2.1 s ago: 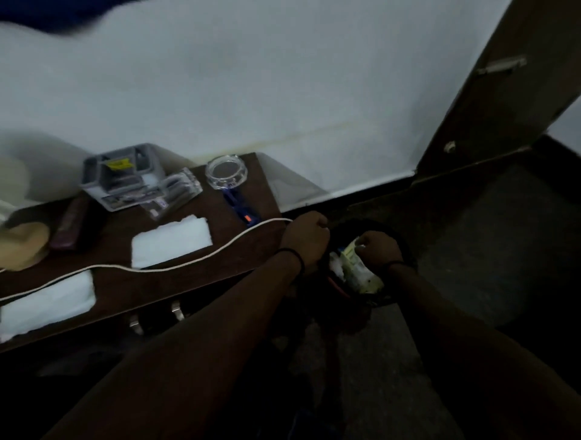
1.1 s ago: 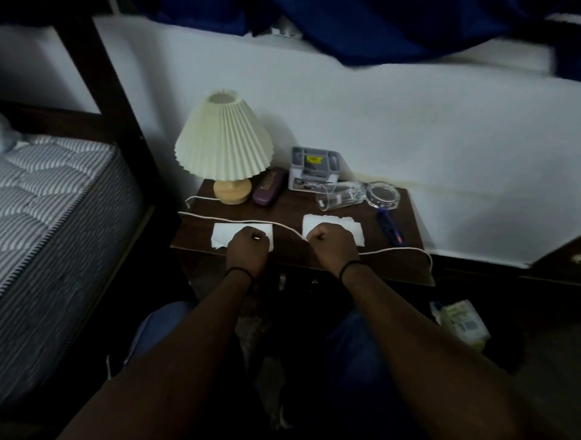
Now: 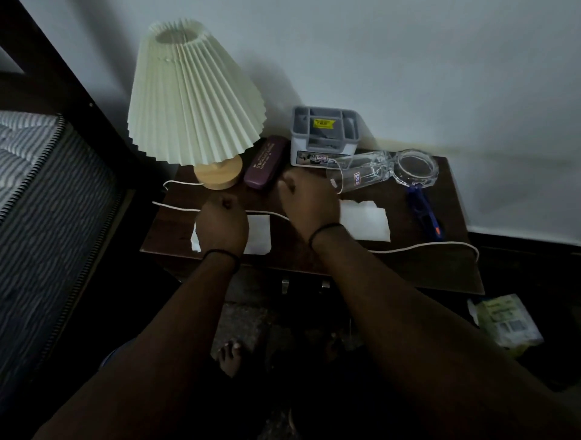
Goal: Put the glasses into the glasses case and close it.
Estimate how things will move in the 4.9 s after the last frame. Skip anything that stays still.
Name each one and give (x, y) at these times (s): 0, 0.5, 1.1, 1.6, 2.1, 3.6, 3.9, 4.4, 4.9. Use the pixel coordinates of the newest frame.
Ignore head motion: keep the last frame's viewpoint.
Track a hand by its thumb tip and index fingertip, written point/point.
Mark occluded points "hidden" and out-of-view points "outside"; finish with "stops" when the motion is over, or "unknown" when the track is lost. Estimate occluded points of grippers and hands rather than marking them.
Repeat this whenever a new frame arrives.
purple glasses case: (265, 162) (264, 158) (276, 178) (278, 222) (281, 228) (306, 225) (320, 215) (321, 201) (317, 200)
blue-framed glasses: (424, 213) (424, 213) (424, 213) (424, 213) (424, 213) (424, 213) (423, 208) (420, 200) (423, 189)
left hand: (227, 200)/(233, 202) (214, 199)/(221, 198) (246, 186)/(254, 200) (272, 212)/(275, 217) (286, 223)/(278, 234) (276, 208)/(296, 212) (297, 205)/(310, 200) (300, 193)/(310, 186) (294, 195)/(305, 186)
right hand: (282, 181)/(286, 181) (250, 173)/(276, 141) (285, 205)/(294, 188) (293, 242)/(298, 223) (296, 237)/(308, 241) (350, 213)/(337, 218) (395, 199)/(386, 209) (421, 206)/(436, 206) (439, 195)/(443, 195)

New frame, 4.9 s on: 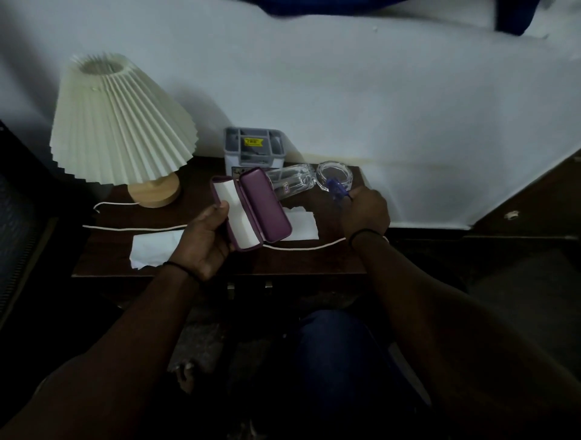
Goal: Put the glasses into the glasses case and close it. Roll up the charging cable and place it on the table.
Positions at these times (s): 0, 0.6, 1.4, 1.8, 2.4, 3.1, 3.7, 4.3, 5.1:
purple glasses case: (251, 209) (237, 211) (250, 211) (246, 213) (243, 215) (223, 224) (220, 195) (217, 182) (217, 182)
blue-framed glasses: (339, 192) (258, 217) (236, 228) (233, 229) (228, 226) hidden hidden hidden hidden
left hand: (229, 205)/(239, 197) (206, 218)/(216, 204) (230, 229)/(240, 213) (220, 224)/(233, 215) (213, 221)/(230, 210) (219, 223)/(228, 221) (174, 204)/(183, 206) (177, 211)/(182, 209) (166, 223)/(172, 226)
right hand: (349, 196)/(353, 196) (269, 217)/(270, 212) (252, 226)/(247, 224) (267, 219)/(263, 226) (264, 215)/(261, 217) (213, 260)/(224, 225) (209, 209)/(218, 192) (240, 206)/(236, 209) (226, 229)/(231, 227)

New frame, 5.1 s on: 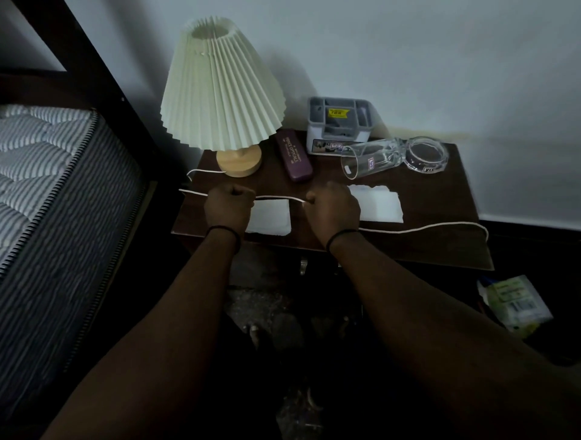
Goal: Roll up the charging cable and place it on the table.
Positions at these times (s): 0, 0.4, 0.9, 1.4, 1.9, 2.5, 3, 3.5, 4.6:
white charging cable: (301, 201) (303, 196) (302, 178) (315, 160) (340, 148) hidden hidden hidden hidden
left hand: (250, 192)/(256, 195) (256, 193)/(258, 194) (256, 197)/(254, 179) (221, 190)/(221, 191) (211, 171)/(211, 169) (304, 134)/(309, 141) (490, 141)/(477, 200) unknown
right hand: (306, 203)/(310, 201) (307, 201)/(310, 201) (311, 189)/(314, 189) (338, 171)/(338, 175) (385, 175)/(385, 171) (404, 138)/(387, 130) outside (443, 168)/(412, 175) outside

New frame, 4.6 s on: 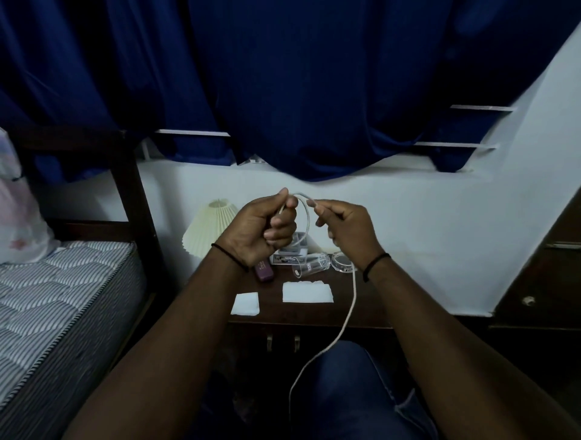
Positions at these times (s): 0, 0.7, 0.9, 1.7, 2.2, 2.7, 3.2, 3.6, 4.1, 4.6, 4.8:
white charging cable: (307, 209) (279, 229) (303, 215) (269, 212) (275, 225) (286, 217) (255, 218) (265, 227) (289, 256) (293, 262) (288, 260)
left hand: (287, 191)/(295, 206) (266, 200)/(272, 193) (279, 208)/(288, 223) (241, 164)/(251, 155) (272, 213)/(280, 210) (272, 201)/(278, 222) (245, 184)/(258, 180) (267, 223)/(276, 227) (292, 222)/(283, 260) (289, 232)/(279, 255) (284, 229)/(277, 251)
right hand: (318, 207)/(310, 202) (288, 232)/(287, 237) (303, 211)/(304, 215) (296, 244)/(288, 246) (285, 229)/(281, 234) (317, 211)/(311, 210) (291, 273)/(280, 276) (280, 252)/(276, 255) (306, 234)/(303, 236) (302, 242)/(294, 249) (294, 249)/(289, 245)

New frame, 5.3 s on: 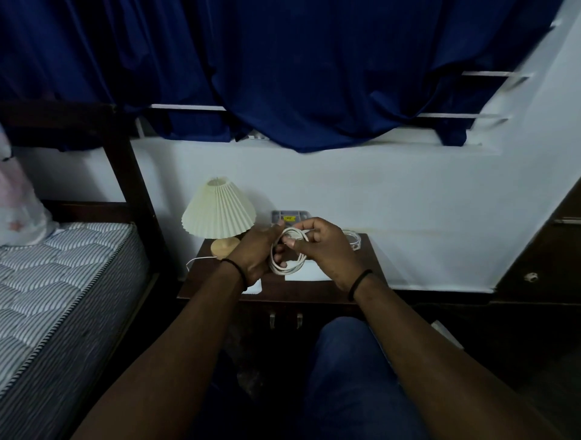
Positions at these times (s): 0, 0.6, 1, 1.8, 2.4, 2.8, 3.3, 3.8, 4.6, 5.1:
white charging cable: (289, 251) (293, 266) (302, 269) (340, 249) (345, 247) (333, 234) (323, 231) (318, 231) (321, 226) (321, 226)
clear drinking glass: (308, 243) (308, 243) (308, 243) (328, 217) (317, 220) (303, 226) (299, 227) (296, 230) (301, 236) (295, 239)
left hand: (283, 221)/(290, 238) (285, 253)/(289, 255) (296, 258)/(296, 260) (304, 239)/(303, 239) (295, 236)/(298, 230) (286, 243)/(288, 244) (288, 242)/(286, 242) (285, 242)/(286, 241) (292, 244)/(291, 247) (284, 248)/(282, 250)
right hand: (290, 244)/(294, 231) (300, 256)/(298, 252) (306, 260)/(307, 258) (345, 246)/(349, 246) (350, 244)/(353, 244) (334, 234)/(336, 235) (329, 231)/(336, 235) (329, 229)/(333, 232) (333, 237)/(328, 237) (328, 244)/(323, 246)

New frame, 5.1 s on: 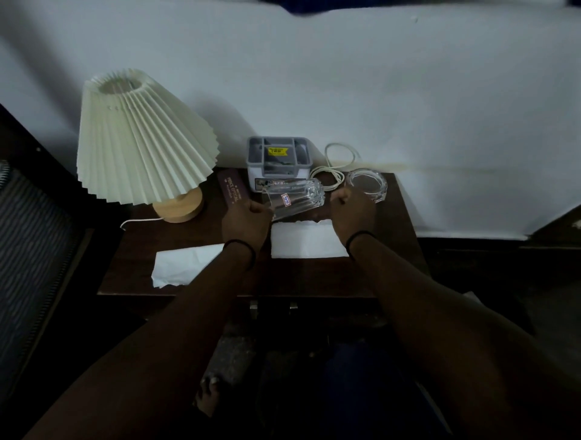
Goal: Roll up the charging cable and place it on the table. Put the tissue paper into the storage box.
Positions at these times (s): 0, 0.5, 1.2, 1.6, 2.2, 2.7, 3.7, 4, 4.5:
white folded tissue paper: (309, 239) (309, 239) (298, 246) (295, 245) (298, 221) (287, 221) (318, 131) (321, 128) (314, 134)
left hand: (270, 208)/(267, 209) (216, 236)/(218, 237) (270, 266)/(260, 256) (271, 266)/(258, 253) (256, 235)/(260, 237) (256, 241)/(255, 230) (248, 215)/(249, 217) (243, 212)/(245, 215) (241, 213)/(243, 216)
right hand: (339, 200)/(331, 203) (290, 243)/(299, 228) (305, 254)/(341, 242) (304, 252)/(318, 240) (292, 226)/(294, 206) (295, 224)/(296, 205) (333, 107)/(328, 101) (331, 101)/(333, 92) (320, 106)/(321, 102)

